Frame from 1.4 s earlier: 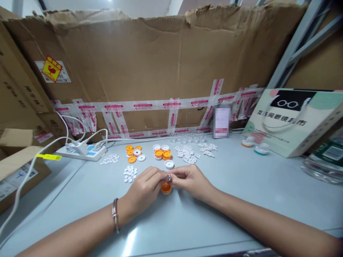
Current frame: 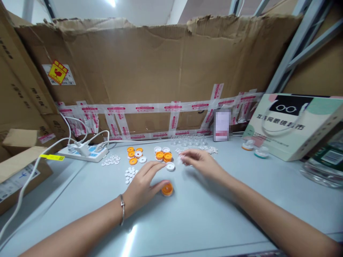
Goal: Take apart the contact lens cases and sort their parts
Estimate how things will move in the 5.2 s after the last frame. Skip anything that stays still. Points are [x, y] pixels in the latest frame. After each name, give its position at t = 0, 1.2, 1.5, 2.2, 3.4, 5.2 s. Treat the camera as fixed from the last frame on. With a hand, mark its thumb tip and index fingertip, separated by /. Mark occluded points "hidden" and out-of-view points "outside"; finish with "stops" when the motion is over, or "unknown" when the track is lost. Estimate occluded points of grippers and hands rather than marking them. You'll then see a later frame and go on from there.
orange round cap: [167, 189] [168, 169] [160, 166] stops
left hand: [166, 180]/[168, 168] [166, 198]/[166, 189] [166, 198]/[167, 189] [167, 195]/[166, 193] [132, 172]/[129, 179] [135, 170]/[132, 177]
right hand: [183, 158]/[181, 157] [168, 176]/[165, 171] [159, 170]/[158, 167] [169, 206]/[166, 190] [165, 206]/[165, 192] [164, 205]/[166, 191]

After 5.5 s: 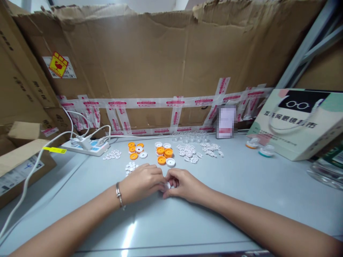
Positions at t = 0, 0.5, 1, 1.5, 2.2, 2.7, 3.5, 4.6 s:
white round lid: [167, 186] [168, 186] [167, 185] [165, 186] [165, 187] [166, 180] [134, 155] [133, 155]
left hand: [164, 185]/[162, 186] [167, 187]/[161, 188] [166, 183]/[161, 186] [109, 163]/[109, 168] [116, 167]/[116, 167] [137, 160]/[139, 160] [132, 157]/[132, 160] [149, 172]/[151, 178]
right hand: [162, 200]/[167, 188] [163, 199]/[169, 187] [163, 198]/[168, 188] [163, 198]/[166, 187] [163, 198]/[165, 187] [163, 190]/[165, 180] [182, 151]/[179, 149] unknown

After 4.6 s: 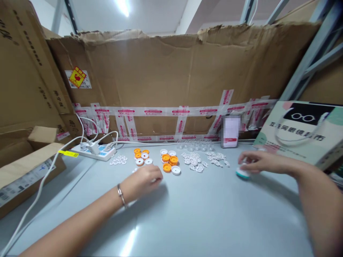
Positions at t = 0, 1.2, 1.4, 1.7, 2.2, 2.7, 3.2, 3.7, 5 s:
clear plastic cup: hidden [179, 184] [178, 185] [179, 187] [179, 187] [177, 188] [178, 188] [179, 190] [197, 147]
left hand: [158, 178]/[159, 184] [181, 208]/[170, 193] [178, 200]/[169, 193] [177, 200]/[170, 195] [176, 201]/[171, 192] [177, 202]/[171, 192] [175, 202]/[170, 193] [176, 203]/[170, 194] [177, 208]/[171, 195]

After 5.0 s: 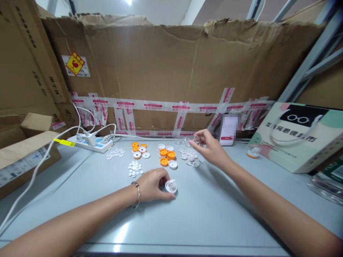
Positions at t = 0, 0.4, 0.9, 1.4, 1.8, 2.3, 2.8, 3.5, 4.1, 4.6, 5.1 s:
clear plastic cup: [197, 139] [184, 141] hidden hidden hidden hidden hidden hidden hidden hidden hidden
white lens holder stem: [172, 184] [171, 184] [170, 183] [171, 182] [178, 171] [178, 165] [173, 169] [175, 173] [178, 174] [166, 161] [173, 167]
small white lens basket cover: hidden hidden hidden hidden hidden hidden hidden [175, 171] [178, 172] [194, 155] hidden
left hand: [174, 198]/[168, 186] [172, 198]/[167, 186] [173, 197]/[167, 185] [173, 195]/[167, 186] [174, 197]/[166, 185] [174, 192]/[170, 182] [174, 172]/[176, 168] [173, 175]/[177, 171] [173, 176]/[180, 171] [164, 163]/[171, 158] [169, 167]/[173, 165]
right hand: [188, 143]/[193, 139] [182, 145]/[183, 141] [171, 182]/[169, 173] [173, 183]/[169, 185] [174, 174]/[173, 174] [176, 169]/[177, 164] [175, 172]/[176, 172] [173, 172]/[169, 170] [175, 165]/[175, 169] [193, 155]/[193, 156] [173, 168]/[170, 168]

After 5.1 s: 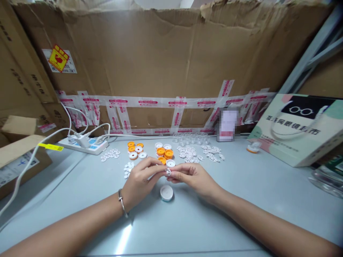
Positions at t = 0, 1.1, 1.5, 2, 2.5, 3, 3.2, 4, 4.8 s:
white lens holder stem: [168, 172] [172, 178] [173, 179] [172, 179] [171, 177] [172, 179] [171, 179] [167, 176] [221, 153]
small white lens basket cover: hidden hidden hidden hidden hidden [173, 179] [172, 180] [190, 153] hidden
left hand: [164, 172]/[168, 170] [169, 183]/[174, 178] [168, 183]/[174, 179] [167, 183]/[173, 178] [168, 182]/[174, 174] [169, 183]/[175, 177] [169, 182]/[174, 177] [164, 180]/[172, 175] [165, 187]/[171, 173]
right hand: [169, 174]/[166, 173] [169, 178]/[168, 176] [170, 180]/[165, 176] [170, 177]/[167, 178] [169, 173]/[168, 176] [170, 180]/[172, 180] [169, 179]/[172, 178] [191, 154]/[188, 152] [216, 148]/[218, 151]

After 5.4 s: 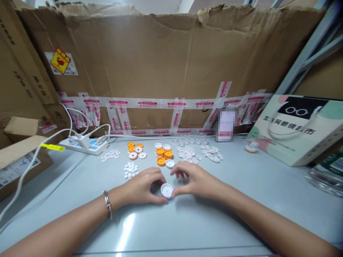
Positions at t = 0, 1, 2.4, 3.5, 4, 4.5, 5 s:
white round cap: [167, 190] [168, 162] stops
small white round button: hidden [164, 189] [168, 195] hidden [132, 167] hidden hidden
left hand: [166, 201]/[165, 188] [162, 201]/[167, 189] [133, 170]/[131, 177] [166, 193]/[167, 196] [139, 169]/[139, 173] [141, 170]/[140, 176] [165, 188]/[161, 191]
right hand: [173, 192]/[174, 177] [169, 169]/[172, 161] [170, 202]/[170, 192] [168, 203]/[170, 194] [170, 201]/[167, 192] stops

